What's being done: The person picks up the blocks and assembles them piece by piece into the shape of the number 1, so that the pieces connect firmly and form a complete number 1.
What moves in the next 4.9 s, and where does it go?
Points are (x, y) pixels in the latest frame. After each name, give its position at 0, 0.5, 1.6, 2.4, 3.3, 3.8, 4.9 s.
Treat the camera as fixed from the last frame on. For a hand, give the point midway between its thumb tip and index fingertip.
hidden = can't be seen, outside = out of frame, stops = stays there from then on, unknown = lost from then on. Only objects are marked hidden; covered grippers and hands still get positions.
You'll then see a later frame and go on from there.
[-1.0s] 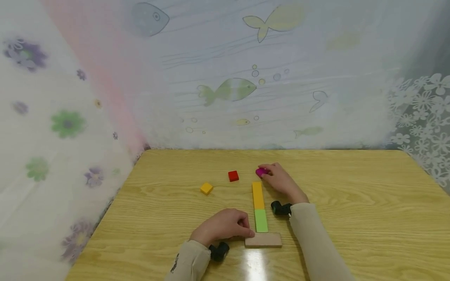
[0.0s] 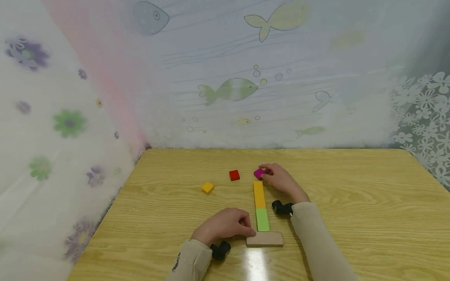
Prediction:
left hand: (250, 232) (250, 232) (250, 233) (251, 232) (243, 217) (237, 204) (235, 177)

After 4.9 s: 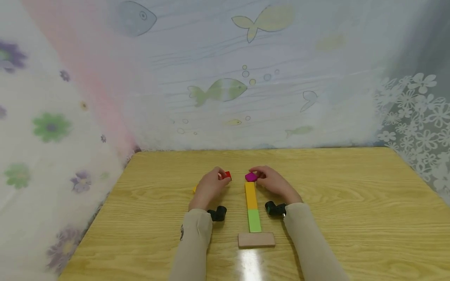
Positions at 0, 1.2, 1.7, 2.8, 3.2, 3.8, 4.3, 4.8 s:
red square block: (227, 176) (233, 178) (234, 178) (239, 179) stops
left hand: (226, 178) (228, 178) (232, 177) (236, 178) (238, 178) stops

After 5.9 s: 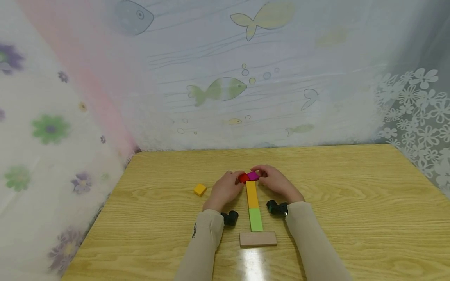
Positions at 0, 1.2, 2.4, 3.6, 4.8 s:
yellow square block: (200, 189) (200, 189) (201, 190) (203, 186) (212, 186)
left hand: (242, 178) (232, 175) (200, 182) (203, 187) (211, 186)

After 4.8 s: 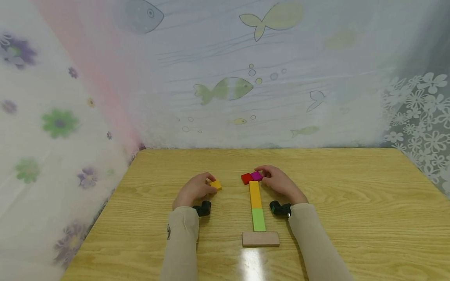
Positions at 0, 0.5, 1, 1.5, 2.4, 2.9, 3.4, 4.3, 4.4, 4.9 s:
yellow square block: (216, 185) (218, 186) (223, 185) (229, 184) (233, 183) (238, 182) stops
left hand: (215, 186) (216, 186) (221, 186) (227, 184) (230, 184) (234, 183) unknown

